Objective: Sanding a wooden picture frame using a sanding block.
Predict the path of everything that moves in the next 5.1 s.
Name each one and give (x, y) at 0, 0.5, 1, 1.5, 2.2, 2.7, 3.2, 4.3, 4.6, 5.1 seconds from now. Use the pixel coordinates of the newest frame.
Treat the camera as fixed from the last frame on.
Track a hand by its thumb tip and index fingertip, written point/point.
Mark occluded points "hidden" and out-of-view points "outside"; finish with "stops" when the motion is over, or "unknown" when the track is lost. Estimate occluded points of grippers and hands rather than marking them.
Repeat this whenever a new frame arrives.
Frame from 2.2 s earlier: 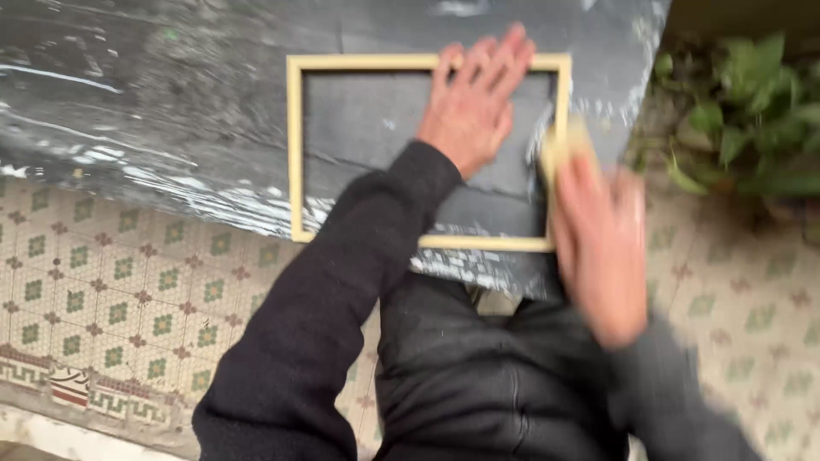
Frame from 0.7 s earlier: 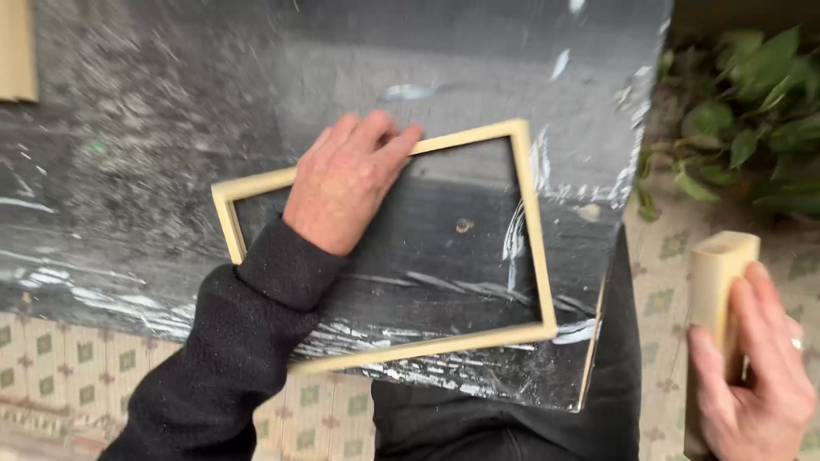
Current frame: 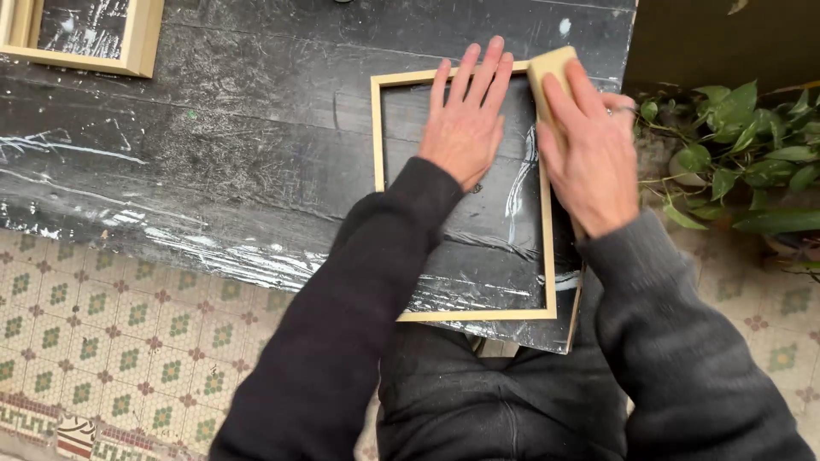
light wooden picture frame: (464, 192) (464, 176) (465, 176) (466, 179) (463, 180) (463, 170) (461, 175) (451, 171) (452, 170) (455, 176)
pale yellow sanding block: (569, 138) (565, 133) (562, 162) (563, 272) (558, 138) (562, 119) (559, 169) (545, 122) (543, 111) (551, 161)
left hand: (503, 114)/(503, 49) (501, 109)/(510, 45) (504, 117)/(510, 59) (503, 106)/(511, 59) (491, 113)/(504, 49) (496, 107)/(505, 45) (495, 105)/(505, 43) (489, 107)/(494, 40) (488, 113)/(494, 46) (487, 105)/(497, 40)
right hand: (543, 129)/(551, 77) (540, 124)/(550, 78) (541, 174)/(544, 120) (542, 274)/(541, 231) (537, 139)/(543, 91) (538, 126)/(546, 81) (533, 166)/(546, 120) (520, 119)/(528, 69) (522, 120)/(530, 75) (528, 164)/(533, 119)

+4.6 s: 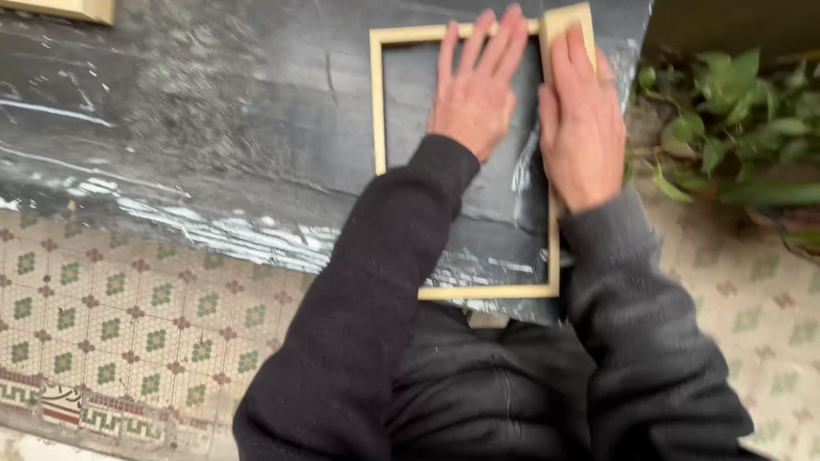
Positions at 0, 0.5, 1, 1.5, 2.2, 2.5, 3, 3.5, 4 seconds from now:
light wooden picture frame: (466, 160) (470, 167) (470, 169) (467, 173) (466, 169) (467, 167) (469, 171) (467, 181) (473, 180)
pale yellow sanding block: (574, 102) (579, 156) (581, 268) (579, 311) (570, 127) (577, 113) (577, 183) (575, 164) (581, 176)
left hand: (507, 100)/(520, 28) (508, 92)/(526, 22) (508, 100)/(525, 30) (510, 105)/(520, 47) (507, 102)/(520, 39) (505, 109)/(523, 40) (507, 99)/(525, 29) (510, 110)/(525, 39) (507, 108)/(522, 37)
right hand: (550, 112)/(564, 64) (553, 158)/(563, 110) (554, 264)/(557, 219) (551, 303)/(554, 266) (547, 126)/(561, 72) (553, 121)/(567, 69) (549, 162)/(555, 108) (554, 146)/(561, 93) (550, 166)/(555, 115)

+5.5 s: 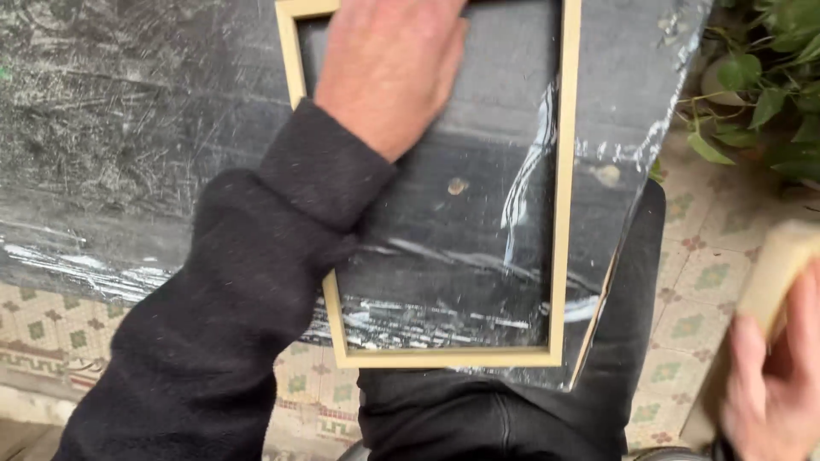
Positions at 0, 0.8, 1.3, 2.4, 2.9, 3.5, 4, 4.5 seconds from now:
light wooden picture frame: hidden (376, 201) (364, 169) (373, 163) (381, 183) (367, 182) (375, 181) (381, 173)
pale yellow sanding block: (756, 333) (744, 331) (609, 266) (588, 223) (576, 377) (577, 233) (574, 338) (565, 389)
right hand: (742, 319)/(804, 273) (704, 301)/(790, 247) (557, 262)/(564, 193) (542, 243)/(550, 194) (543, 322)/(546, 274) (538, 236)/(544, 182) (539, 295)/(544, 245) (535, 330)/(529, 288)

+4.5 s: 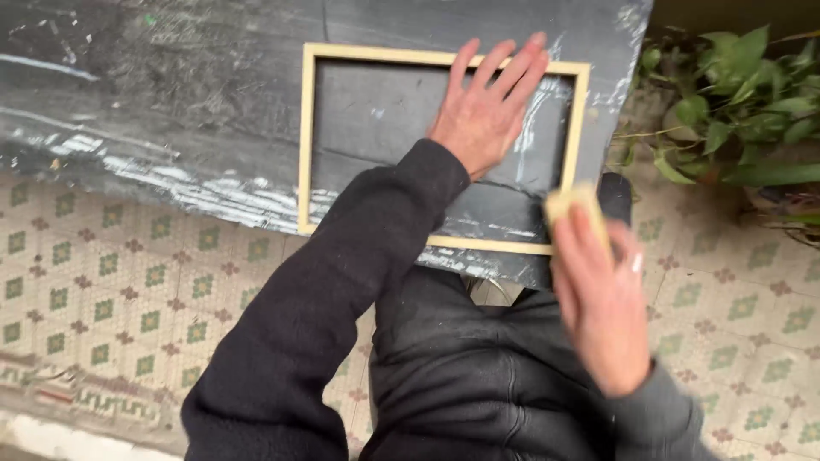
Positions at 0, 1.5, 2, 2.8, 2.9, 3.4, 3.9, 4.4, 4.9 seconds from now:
light wooden picture frame: (439, 149) (435, 146) (439, 144) (442, 149) (426, 141) (434, 146) (439, 171) (483, 140) (472, 121)
pale yellow sanding block: (591, 275) (588, 289) (591, 219) (591, 233) (592, 135) (638, 115) (685, 277) (692, 196) (588, 194)
left hand: (517, 110)/(540, 50) (508, 111)/(533, 46) (507, 109)/(529, 46) (504, 115)/(528, 49) (504, 113)/(532, 50) (504, 106)/(532, 43) (479, 100)/(495, 76) (421, 72)/(416, 43) (512, 35)/outside
right hand: (564, 243)/(564, 195) (560, 263)/(560, 216) (565, 214)/(563, 167) (560, 220)/(560, 174) (564, 161)/(570, 111) (616, 117)/(634, 61) (673, 264)/(704, 230) (667, 173)/(706, 119) (555, 194)/(559, 132)

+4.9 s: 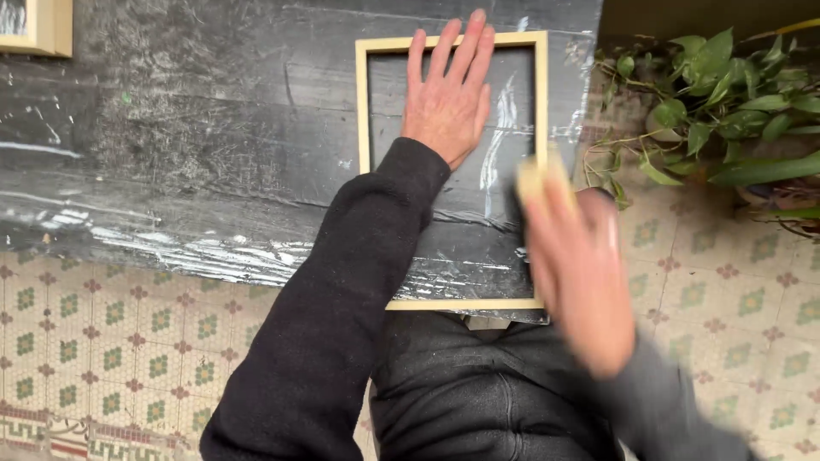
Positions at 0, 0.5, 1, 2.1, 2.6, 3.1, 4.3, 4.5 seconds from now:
light wooden picture frame: (454, 172) (458, 185) (462, 180) (463, 183) (458, 183) (464, 185) (457, 181) (460, 190)
pale yellow sanding block: (564, 250) (562, 310) (566, 317) (570, 191) (564, 226) (572, 272) (558, 189) (559, 269)
left hand: (485, 90)/(488, 28) (484, 106)/(490, 44) (486, 114)/(491, 56) (490, 120)/(486, 99) (482, 111)/(489, 76) (485, 107)/(498, 44) (486, 126)/(497, 69) (481, 111)/(491, 68)
right hand: (533, 248)/(530, 192) (533, 294)/(534, 246) (538, 285)/(535, 240) (550, 204)/(545, 158) (545, 218)/(536, 164) (542, 265)/(537, 203) (532, 186)/(531, 138) (536, 258)/(527, 211)

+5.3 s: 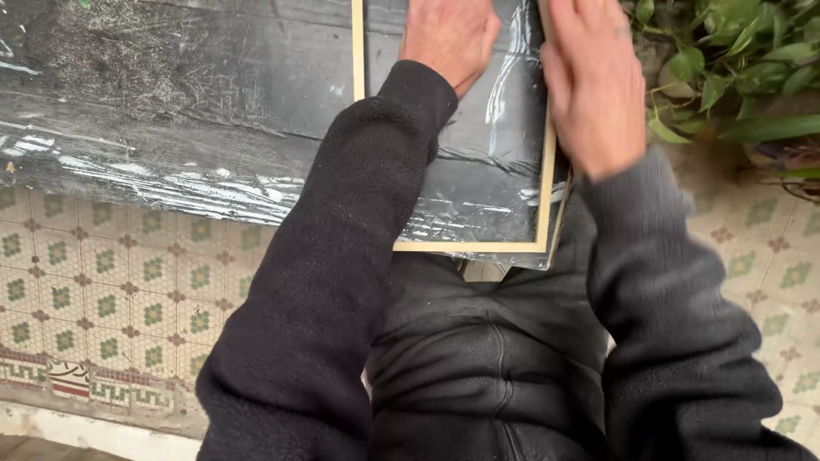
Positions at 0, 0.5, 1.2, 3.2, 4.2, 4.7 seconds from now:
light wooden picture frame: (455, 100) (463, 100) (452, 96) (460, 116) (461, 102) (471, 63)
pale yellow sanding block: (579, 54) (594, 46) (559, 227) (669, 205) (686, 249) (700, 238)
left hand: (492, 18)/(484, 10) (491, 9)/outside (483, 5)/outside (496, 28)/(478, 33) (544, 97)/(566, 6) (533, 262)/(567, 173)
right hand: (547, 50)/outside (555, 60)/outside (523, 204)/(533, 142) (659, 194)/(690, 148) (671, 237)/(703, 202) (685, 227)/(723, 186)

